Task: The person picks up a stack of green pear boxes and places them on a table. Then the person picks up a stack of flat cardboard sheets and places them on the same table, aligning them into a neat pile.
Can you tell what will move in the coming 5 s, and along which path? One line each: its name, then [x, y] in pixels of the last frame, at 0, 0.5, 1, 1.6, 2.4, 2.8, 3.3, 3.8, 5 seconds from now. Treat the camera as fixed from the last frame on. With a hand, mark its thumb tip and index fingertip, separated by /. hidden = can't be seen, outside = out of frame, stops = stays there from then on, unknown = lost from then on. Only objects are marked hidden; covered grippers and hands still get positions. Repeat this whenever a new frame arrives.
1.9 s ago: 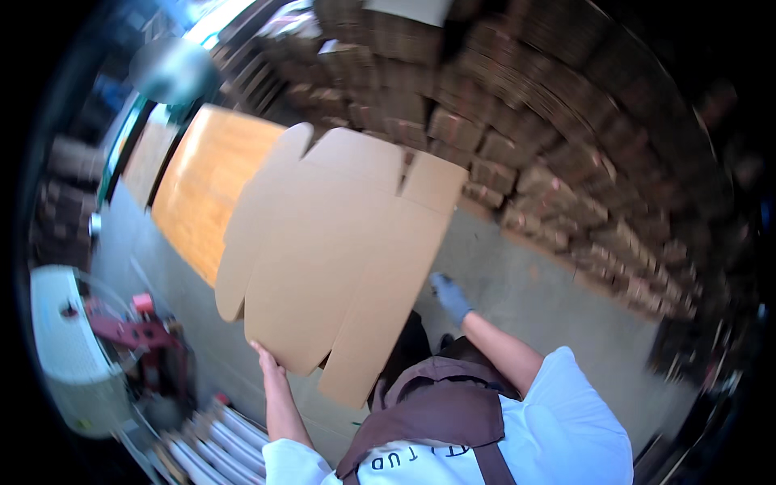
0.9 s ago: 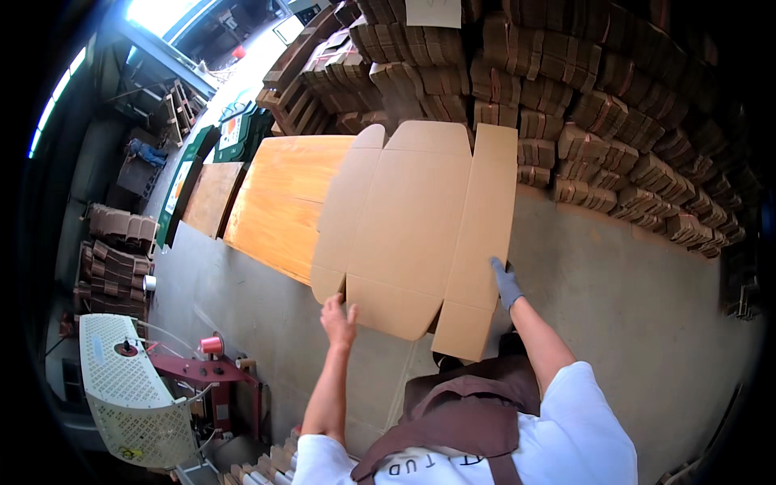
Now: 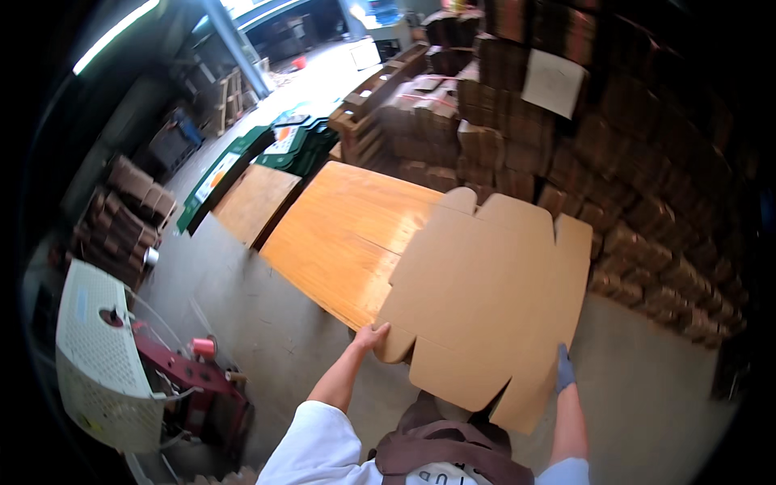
stack of flat brown cardboard sheets: [485, 297] [487, 290] [486, 292] [490, 290] [487, 283] [490, 281] [503, 293] [527, 315] [534, 318]
left hand: [390, 325]/[382, 329] [384, 323]/[377, 323] [420, 270]/[416, 244] [482, 304]/[493, 281] [475, 304]/[488, 281] [472, 301]/[486, 277] [443, 285]/[455, 262] [547, 314]/[562, 300] [544, 351]/[544, 342]
right hand: [562, 345]/[553, 346] [564, 342]/[558, 344] [565, 317]/[552, 319] [579, 313]/[566, 317] [573, 293]/[571, 306] [550, 287]/[579, 305] [531, 309]/[552, 286] [531, 365]/[515, 357] [523, 362]/[510, 355]

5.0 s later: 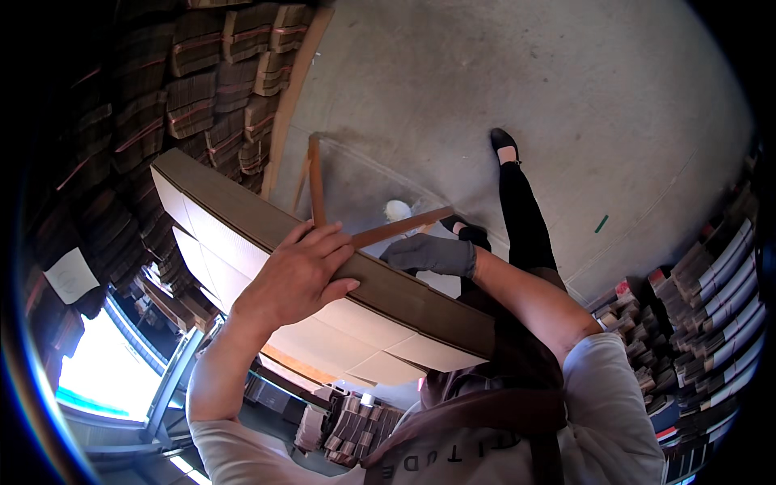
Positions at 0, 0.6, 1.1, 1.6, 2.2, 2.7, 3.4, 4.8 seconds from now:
stack of flat brown cardboard sheets: [303, 289] [308, 286] [288, 278] [288, 275] [285, 274] [284, 276] [283, 280] [278, 276]
left hand: [354, 286]/[349, 251] [352, 284]/[346, 255] [375, 237]/[366, 193] [360, 249]/[350, 207] unknown
right hand: [392, 262]/[381, 266] [383, 265]/[375, 259] [392, 264]/[395, 264] [393, 265]/[397, 261] [392, 263]/[395, 258] [395, 265]/[398, 261] stops

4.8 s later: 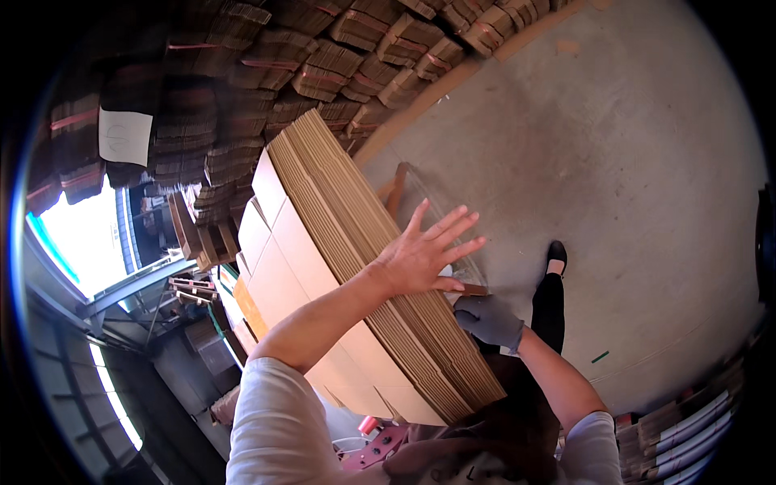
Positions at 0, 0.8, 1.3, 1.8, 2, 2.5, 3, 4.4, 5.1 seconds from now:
stack of flat brown cardboard sheets: [352, 281] [354, 286] [348, 288] [351, 289] [348, 287] [341, 289] stops
left hand: [458, 295]/[483, 242] [456, 297]/[478, 242] [442, 303]/[461, 251] [443, 308]/[458, 253] [436, 306]/[448, 251] [415, 330]/[425, 277] [403, 345]/[406, 290] [433, 314]/[446, 255] [431, 323]/[441, 259]
right hand: [458, 320]/[463, 320] [461, 318]/[466, 316] [461, 312]/[463, 311] [466, 309]/[468, 309] [467, 309]/[468, 310] [472, 309]/[474, 309] [476, 308]/[479, 311] [473, 313]/[477, 314] [470, 316]/[471, 316]

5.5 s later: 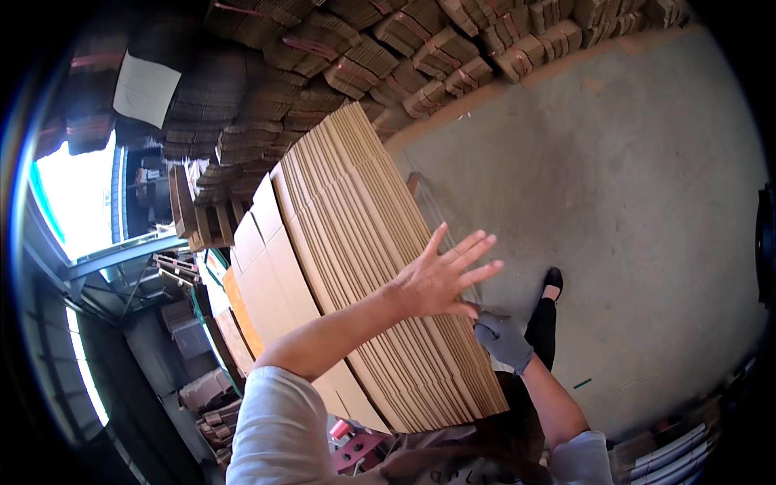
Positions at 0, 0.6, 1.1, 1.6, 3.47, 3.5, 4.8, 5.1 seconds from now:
stack of flat brown cardboard sheets: [349, 281] [373, 276] [372, 286] [368, 287] [362, 282] [361, 282] [363, 281] [368, 277]
left hand: [471, 323]/[502, 264] [485, 285]/[500, 248] [440, 314]/[447, 305] [431, 318]/[442, 309] [417, 342]/[434, 311] [416, 343]/[433, 310] [385, 322]/[367, 275] [439, 320]/[455, 289]
right hand: [476, 326]/[478, 326] [483, 323]/[480, 322] [463, 320]/[465, 310] [461, 320]/[466, 312] [480, 313]/[489, 315] [481, 313]/[490, 315] [488, 303]/[491, 302] [486, 300]/[475, 302]

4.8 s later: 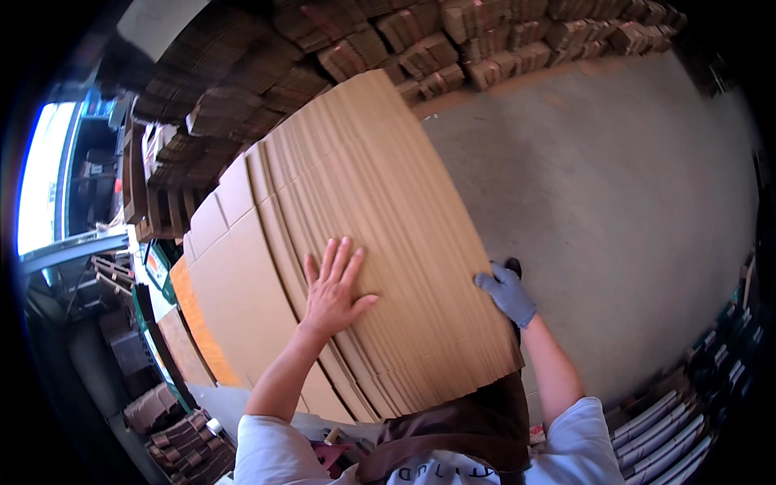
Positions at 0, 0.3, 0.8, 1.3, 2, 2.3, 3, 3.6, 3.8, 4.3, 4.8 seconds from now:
stack of flat brown cardboard sheets: [352, 257] [363, 249] [377, 249] [370, 244] [365, 247] [367, 245] [363, 249] [358, 251] [357, 254] [352, 259] [356, 261]
left hand: [377, 298]/[358, 250] [438, 289]/[455, 255] [441, 284]/[460, 257] [438, 286]/[456, 260] [432, 288]/[450, 263] [432, 289]/[449, 264] [416, 298]/[436, 265] [406, 297]/[424, 268] [405, 298]/[423, 268] [406, 295]/[422, 265] [397, 297]/[411, 266]

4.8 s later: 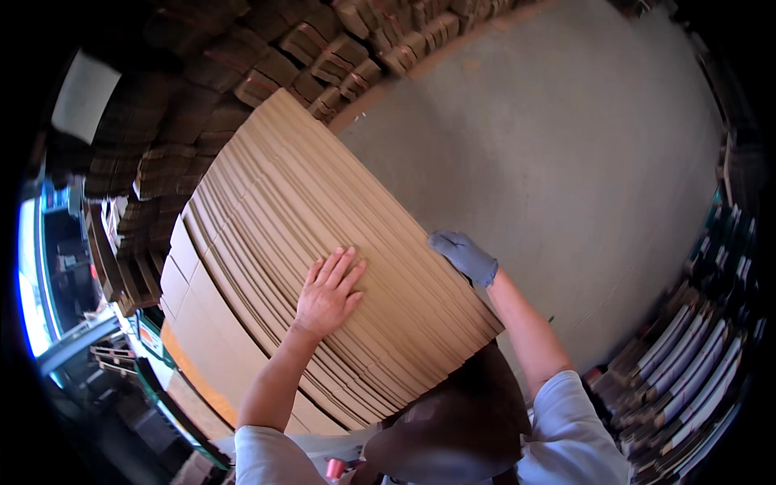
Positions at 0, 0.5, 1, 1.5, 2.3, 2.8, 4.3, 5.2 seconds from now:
stack of flat brown cardboard sheets: [309, 273] [314, 259] [310, 260] [306, 256] [307, 258] [306, 256] [306, 258] [320, 262]
left hand: [358, 296]/[362, 263] [410, 263]/[422, 236] [418, 262]/[421, 246] [423, 260]/[421, 247] [418, 261]/[416, 249] [415, 263]/[411, 252] [409, 265]/[404, 257] [399, 267]/[396, 256]
right hand: [428, 243]/[423, 248] [427, 250]/[417, 256] [422, 251]/[420, 250] [420, 253]/[412, 248] [416, 252]/[420, 252] [415, 252]/[418, 252] [422, 260]/[421, 261] [418, 271]/[430, 261]

